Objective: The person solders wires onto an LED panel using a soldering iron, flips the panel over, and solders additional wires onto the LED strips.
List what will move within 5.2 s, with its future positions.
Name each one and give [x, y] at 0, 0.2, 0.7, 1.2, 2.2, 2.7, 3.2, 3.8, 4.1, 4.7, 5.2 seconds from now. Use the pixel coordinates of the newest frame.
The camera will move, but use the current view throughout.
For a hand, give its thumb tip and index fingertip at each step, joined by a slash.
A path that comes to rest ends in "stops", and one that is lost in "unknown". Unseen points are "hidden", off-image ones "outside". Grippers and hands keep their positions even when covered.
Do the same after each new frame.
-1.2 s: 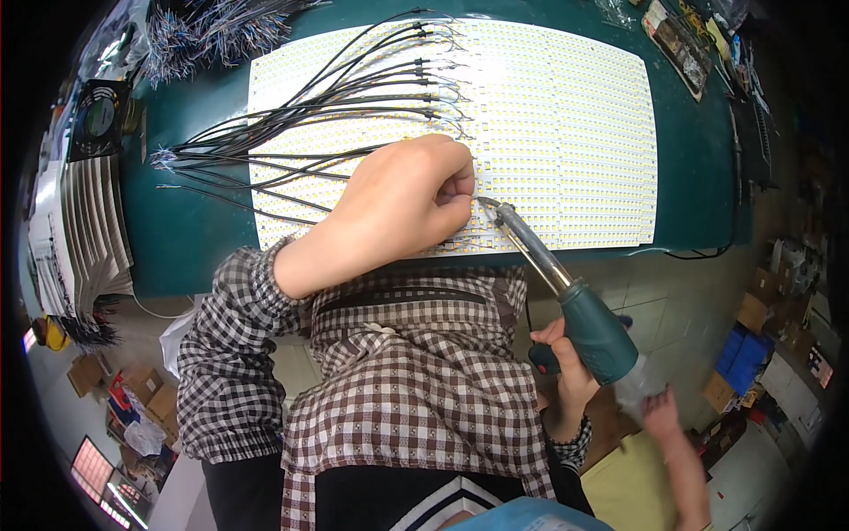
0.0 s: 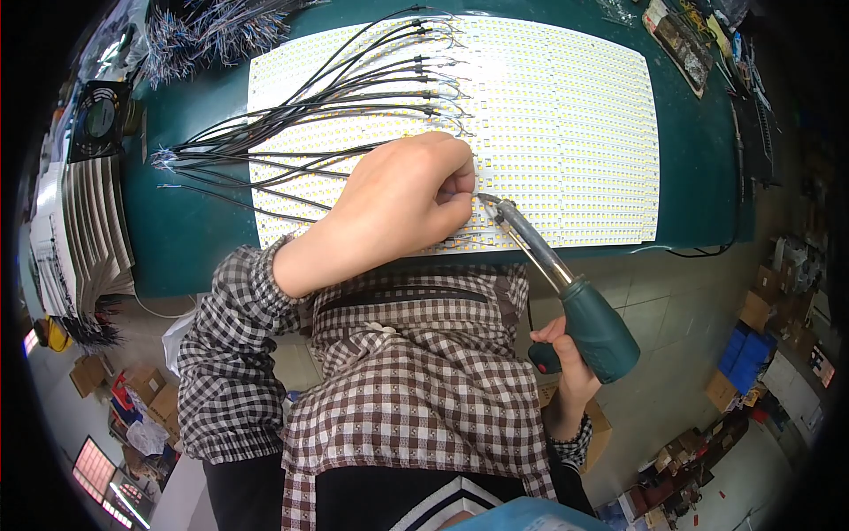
green soldering gun: [582, 308] [587, 308] [591, 308] [601, 304] [590, 313] [584, 311] [580, 309] [583, 310] [579, 310] [583, 309] [587, 308]
black cable with thin leads: [299, 198] [299, 198] [299, 196] [300, 195] [301, 184] stops
right hand: [553, 333]/[552, 326] [558, 338]/[557, 325] [562, 339]/[560, 319] [572, 334]/[571, 321] [567, 347]/[567, 304] [556, 345]/[552, 326] [550, 340]/[549, 328] [556, 344]/[552, 322] [552, 338]/[548, 323] [554, 341]/[562, 308] [560, 341]/[566, 302]

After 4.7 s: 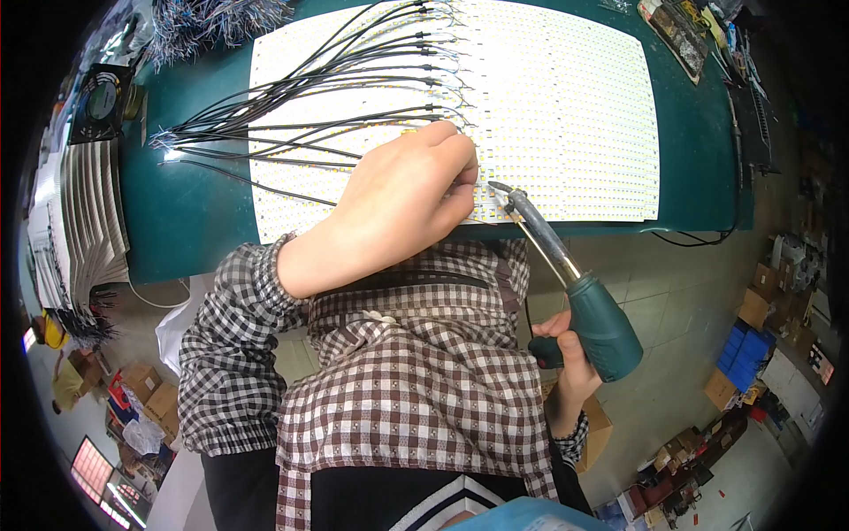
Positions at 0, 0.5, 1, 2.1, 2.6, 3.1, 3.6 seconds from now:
green soldering gun: [589, 300] [593, 299] [607, 299] [596, 305] [584, 306] stops
left hand: [459, 186]/[456, 176] [459, 185]/[456, 175] [456, 209]/[460, 204] [459, 193]/[451, 192] stops
right hand: [559, 333]/[566, 300] [565, 333]/[571, 294] [584, 333]/[580, 303] [572, 342]/[574, 297] [558, 339]/[552, 321] [552, 335]/[548, 319] [559, 339]/[553, 319]

